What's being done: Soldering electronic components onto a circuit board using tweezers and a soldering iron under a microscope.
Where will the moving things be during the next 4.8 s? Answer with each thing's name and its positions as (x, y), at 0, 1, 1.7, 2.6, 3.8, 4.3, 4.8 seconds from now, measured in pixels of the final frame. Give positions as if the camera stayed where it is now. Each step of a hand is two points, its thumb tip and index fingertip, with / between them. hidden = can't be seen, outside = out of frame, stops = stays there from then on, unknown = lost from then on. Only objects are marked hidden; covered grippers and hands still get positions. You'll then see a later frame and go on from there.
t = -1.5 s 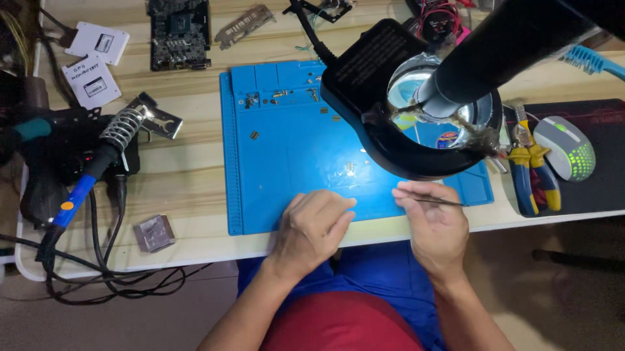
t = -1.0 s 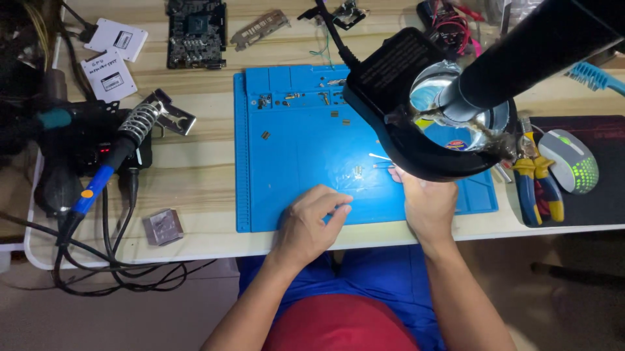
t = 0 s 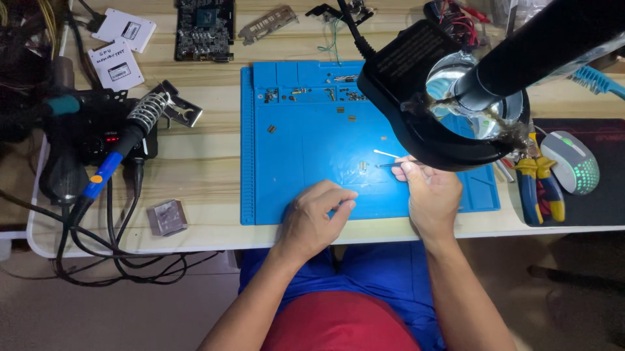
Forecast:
dark metal tweezers: (399, 162) (391, 161) (393, 160) (317, 207) hidden hidden (327, 154)
blue-handled soldering iron: (113, 160) (113, 160) (113, 160) (113, 160) (141, 184) (451, 217) (450, 205)
left hand: (351, 202)/(356, 197) (350, 202)/(356, 198) (351, 202)/(356, 198) (327, 230)/(314, 198) unknown
right hand: (408, 167)/(407, 162) (396, 161)/(396, 160) (393, 159)/(394, 157) (332, 232)/(316, 189) (137, 193)/(124, 172) (435, 211)/(437, 193) (426, 195)/(435, 178)

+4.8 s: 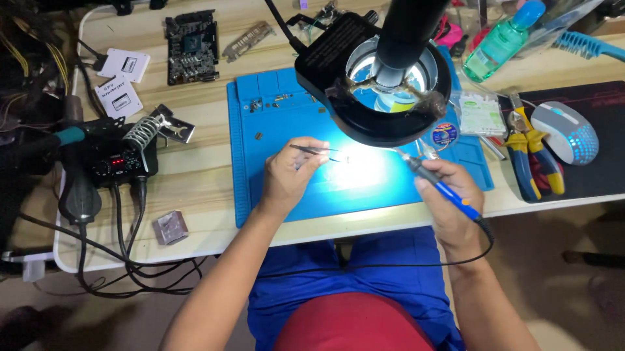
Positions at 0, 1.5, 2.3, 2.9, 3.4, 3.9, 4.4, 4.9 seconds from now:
dark metal tweezers: (312, 151) (318, 153) (318, 154) (318, 154) (317, 155) (322, 160) stops
blue-handled soldering iron: (441, 188) (415, 180) (415, 181) (415, 180) (415, 180) (420, 187) stops
left hand: (325, 156)/(321, 144) (329, 158)/(327, 151) (330, 159)/(327, 152) (331, 159)/(327, 151) (331, 160)/(328, 154) (328, 164)/(328, 162) stops
right hand: (416, 181)/(424, 163) (398, 174)/(399, 166) (399, 174)/(400, 168) (399, 174)/(400, 169) (399, 175)/(400, 169) (403, 186)/(404, 176) stops

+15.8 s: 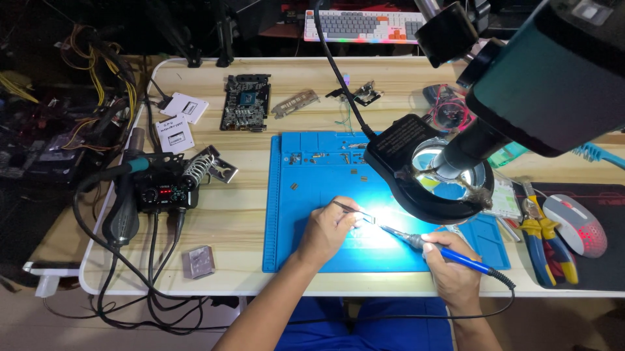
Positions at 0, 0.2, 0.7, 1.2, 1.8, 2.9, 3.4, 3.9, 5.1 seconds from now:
right hand: (427, 249)/(425, 239) (426, 247)/(425, 237) (425, 247)/(424, 236) (424, 246)/(423, 235) (424, 245)/(423, 233) (424, 246)/(423, 235) (423, 245)/(422, 233) (424, 237)/(426, 230) (426, 231)/(426, 226)

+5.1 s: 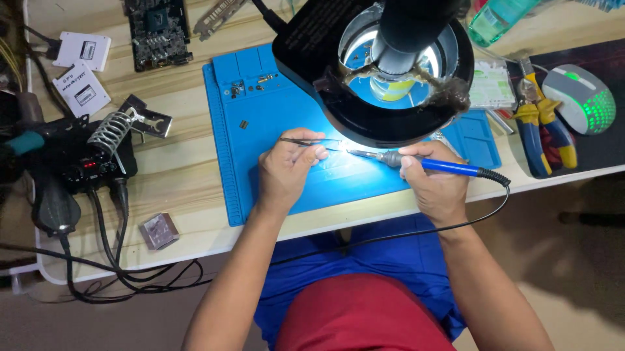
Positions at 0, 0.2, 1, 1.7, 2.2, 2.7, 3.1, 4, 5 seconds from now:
dark metal tweezers: (308, 142) (309, 143) (307, 146) (305, 144) (314, 131) (315, 125) (312, 129) (316, 142) (323, 148)
left hand: (320, 147)/(317, 137) (321, 147)/(317, 138) (320, 150)/(316, 143) (319, 144)/(316, 136) (323, 140)/(318, 130) (326, 135)/(322, 129) (324, 139)/(323, 127) (322, 150)/(323, 142) (329, 155)/(330, 148)
right hand: (404, 157)/(404, 151) (403, 156)/(404, 151) (404, 153)/(406, 149) (410, 152)/(409, 149) (412, 153)/(411, 150) (413, 153)/(413, 150) (411, 156)/(411, 150) (401, 171)/(401, 160) (406, 176)/(405, 165)

